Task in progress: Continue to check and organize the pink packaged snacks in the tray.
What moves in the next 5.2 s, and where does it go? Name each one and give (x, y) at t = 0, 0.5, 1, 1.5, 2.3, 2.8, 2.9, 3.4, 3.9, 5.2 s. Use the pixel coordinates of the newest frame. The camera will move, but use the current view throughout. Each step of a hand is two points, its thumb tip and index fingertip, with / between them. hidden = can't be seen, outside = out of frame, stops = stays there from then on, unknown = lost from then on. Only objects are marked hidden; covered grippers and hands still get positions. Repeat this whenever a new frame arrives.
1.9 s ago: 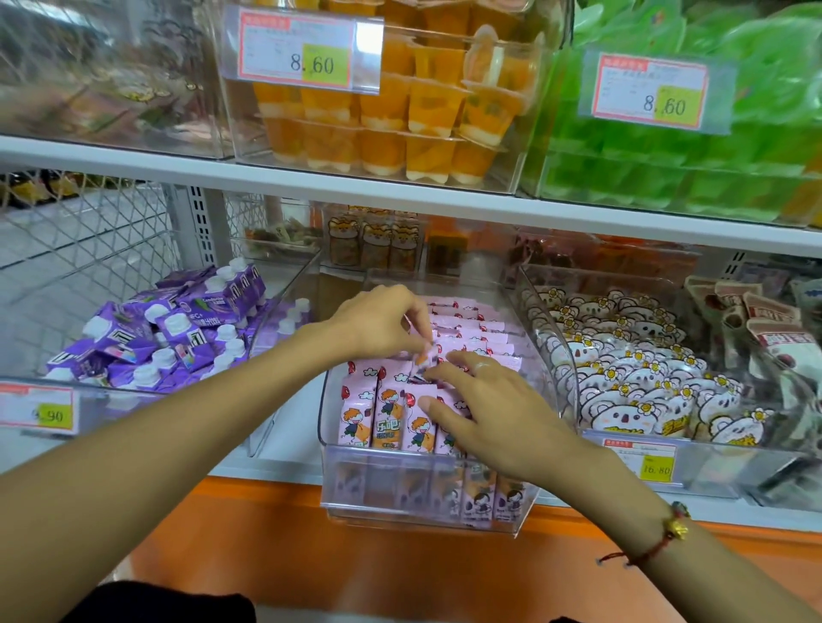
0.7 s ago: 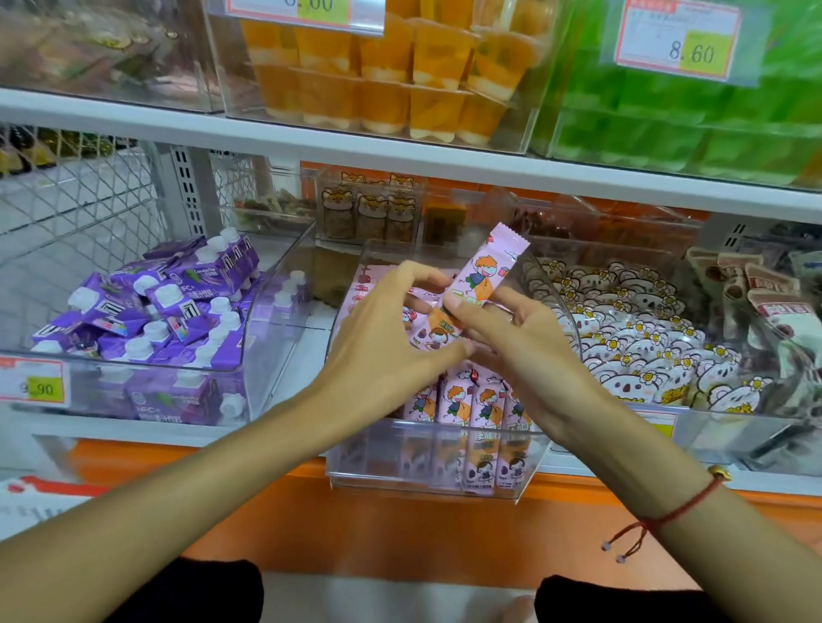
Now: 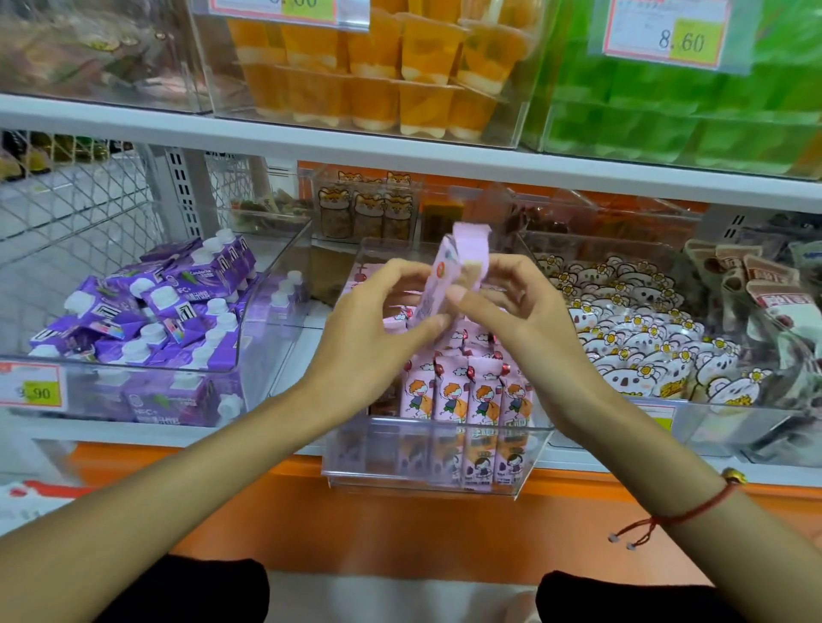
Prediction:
pink cartoon snack packet: (452, 283) (456, 316) (439, 280) (441, 272) (404, 289) (421, 322) (421, 324) hidden hidden hidden
pink cartoon snack packet: hidden hidden hidden hidden hidden hidden hidden (421, 345) (410, 282) (447, 298)
left hand: (450, 316)/(445, 276) (453, 306)/(465, 313) (438, 318)/(433, 273) (420, 274)/(411, 222) (404, 281)/(397, 246) (430, 320)/(433, 287) (425, 336)/(433, 310) (434, 340)/(430, 334) (399, 217)/(406, 221) (448, 329)/(439, 280)
right hand: (447, 292)/(460, 268) (465, 284)/(459, 280) (441, 319)/(447, 259) (474, 275)/(477, 257) (411, 361)/(419, 329) (413, 378)/(418, 326) (413, 377)/(417, 319) (425, 378)/(415, 341) (434, 354)/(425, 342) (456, 289)/(458, 275)

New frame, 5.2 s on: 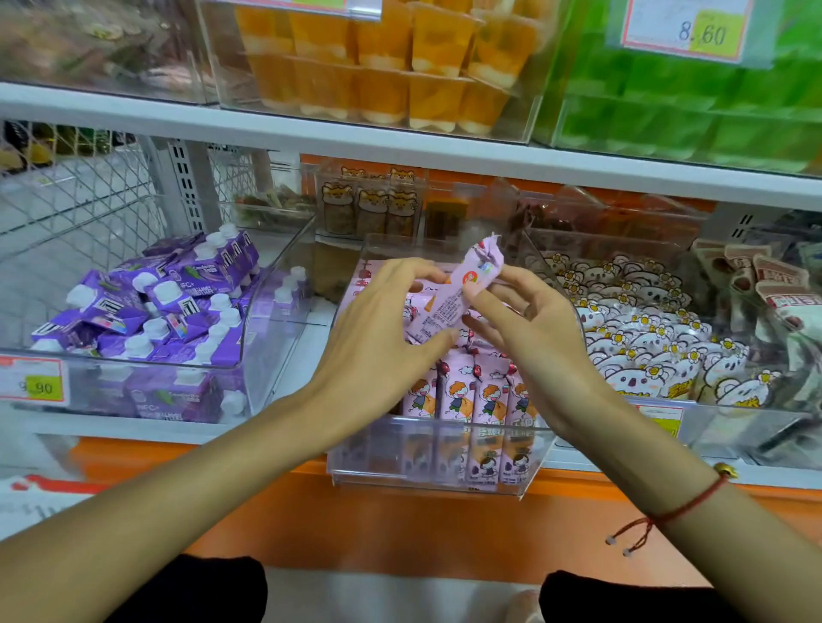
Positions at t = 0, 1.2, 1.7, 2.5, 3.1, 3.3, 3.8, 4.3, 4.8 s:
pink cartoon snack packet: (455, 295) (448, 280) (437, 266) (407, 250) (431, 291) (423, 305) (421, 350) hidden hidden
pink cartoon snack packet: (417, 412) (417, 412) (417, 412) (417, 412) (417, 412) (417, 412) (417, 412) (419, 411) (420, 285)
left hand: (456, 327)/(447, 277) (447, 310)/(447, 266) (430, 271)/(391, 200) (405, 236)/(406, 195) (436, 270)/(453, 235) (425, 284)/(436, 250) (426, 352)/(436, 332) (432, 393)/(436, 353) (405, 256)/(406, 210)
right hand: (464, 287)/(466, 273) (457, 298)/(454, 251) (479, 278)/(468, 258) (411, 365)/(422, 338) (428, 392)/(417, 358) (426, 393)/(417, 360) (426, 389)/(417, 354) (447, 380)/(438, 342) (461, 300)/(448, 278)

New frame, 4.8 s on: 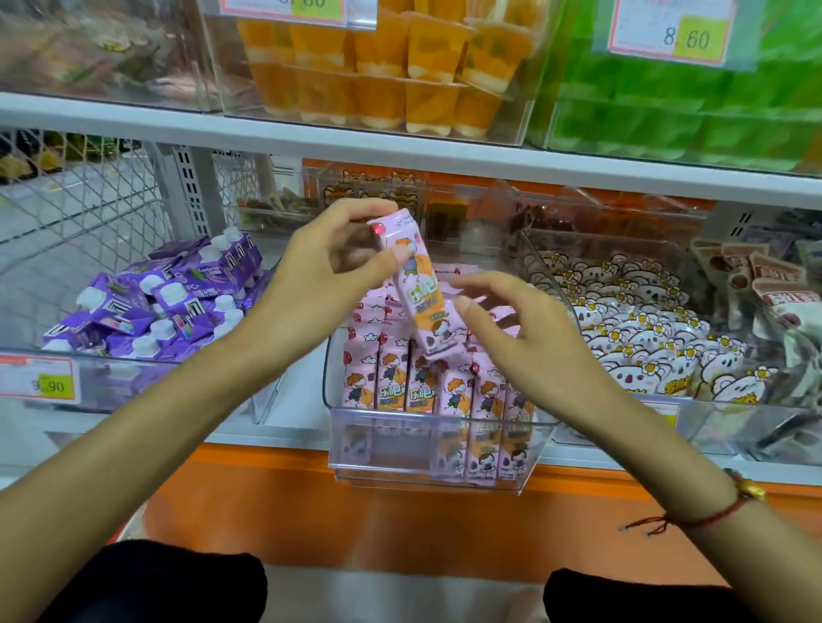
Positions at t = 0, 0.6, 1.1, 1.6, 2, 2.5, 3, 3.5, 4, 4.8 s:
pink cartoon snack packet: (417, 283) (456, 287) (449, 299) (456, 317) (456, 292) (424, 259) (436, 281) (420, 322) (423, 390) (422, 406)
left hand: (404, 256)/(404, 211) (466, 347)/(447, 286) (449, 330)/(441, 286) (450, 300)/(470, 314) (446, 320)/(452, 273) (435, 293)/(410, 250) (418, 268)/(405, 232) (440, 315)/(423, 278) (446, 376)/(442, 337) (362, 316)/(354, 277)
right hand: (458, 299)/(447, 278) (439, 303)/(434, 299) (460, 289)/(465, 271) (464, 285)/(461, 283) (462, 289)/(461, 244) (427, 325)/(452, 239) (461, 291)/(433, 289) (444, 369)/(439, 324) (451, 376)/(445, 342) (468, 267)/(460, 264)

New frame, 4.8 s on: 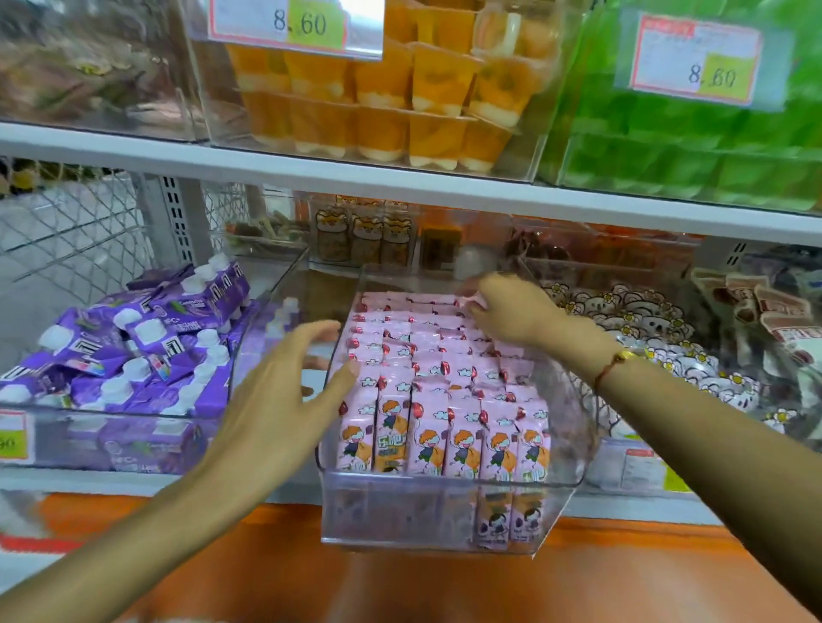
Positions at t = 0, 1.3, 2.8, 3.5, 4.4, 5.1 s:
pink cartoon snack packet: (473, 306) (485, 349) (474, 369) (465, 320) (428, 281) (439, 282)
left hand: (359, 362)/(351, 318) (519, 391)/(486, 334) (478, 361)/(486, 355) (461, 341)/(462, 317) (422, 296)/(400, 259) (441, 282)/(433, 258)
right hand: (470, 302)/(461, 297) (521, 308)/(502, 314) (486, 339)/(478, 328) (466, 378)/(488, 298) (447, 416)/(445, 354) (440, 432)/(430, 378)

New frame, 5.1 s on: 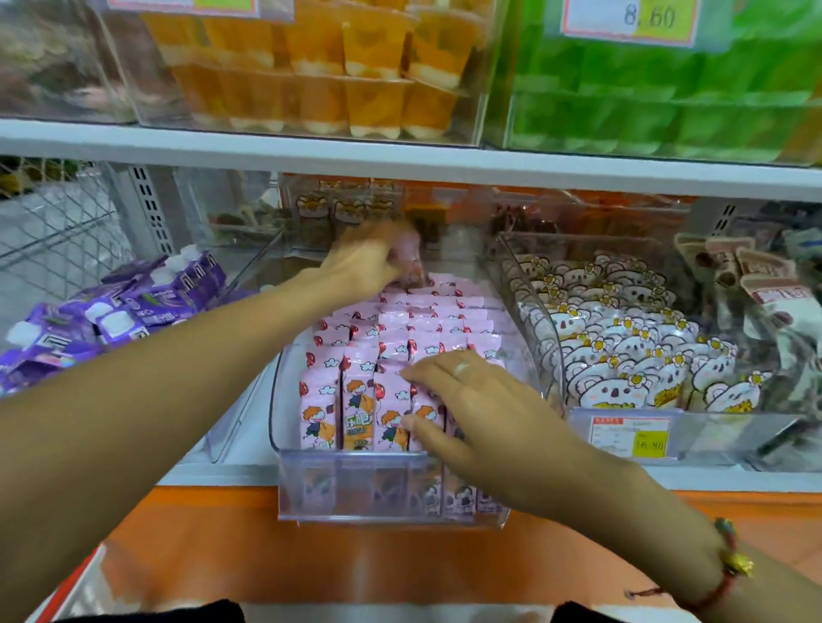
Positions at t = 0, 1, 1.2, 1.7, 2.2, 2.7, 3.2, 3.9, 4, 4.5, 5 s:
pink cartoon snack packet: hidden (416, 282) (412, 246) (374, 300) (440, 332) (451, 301) (448, 308) (444, 306) (438, 314) (416, 285) (429, 280)
left hand: (409, 260)/(402, 237) (417, 267)/(416, 271) (407, 205)/(405, 215) (328, 246)/(336, 242) (422, 327)/(435, 292) (443, 325)/(431, 267) (448, 331)/(443, 285) (427, 333)/(437, 279) (424, 339)/(435, 282) (422, 304)/(410, 275) (401, 304)/(397, 250)
right hand: (396, 408)/(390, 355) (404, 399)/(399, 354) (403, 402)/(396, 353) (444, 332)/(433, 317) (437, 328)/(434, 315) (469, 302)/(458, 286) (441, 322)/(454, 285) (436, 341)/(443, 286) (435, 346)/(438, 299) (422, 335)/(443, 275) (472, 303)/(495, 270)

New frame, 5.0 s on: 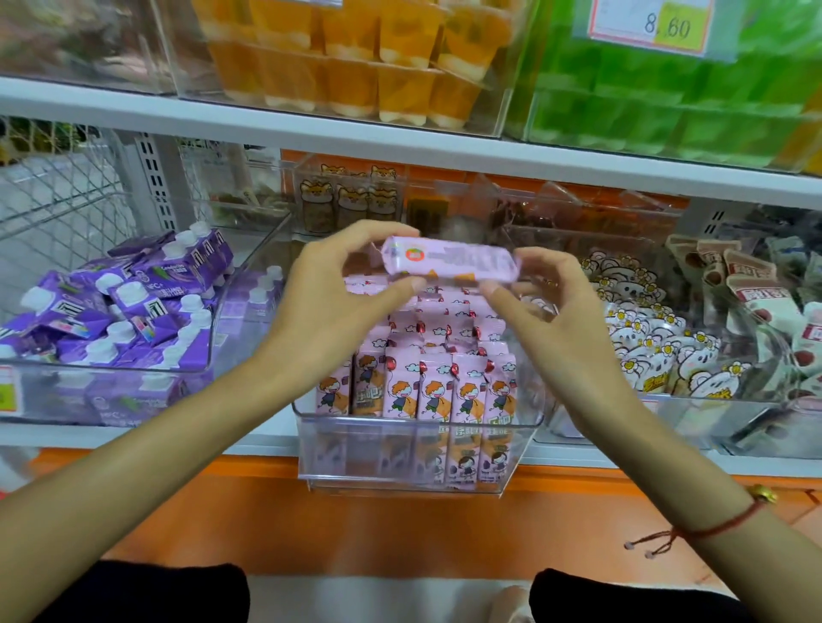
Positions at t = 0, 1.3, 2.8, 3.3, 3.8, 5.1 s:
pink cartoon snack packet: (447, 261) (423, 265) hidden hidden hidden hidden
pink cartoon snack packet: hidden hidden (427, 297) (442, 285) (438, 292) (418, 287)
left hand: (420, 281)/(419, 230) (430, 272)/(422, 248) (384, 241)/(390, 219) (449, 318)/(432, 274) (447, 319)/(436, 272) (435, 292)/(387, 223)
right hand: (485, 284)/(506, 255) (413, 368)/(405, 327) (419, 299)/(416, 276) (430, 294)/(436, 285) (435, 295)/(448, 276) (447, 303)/(448, 285)

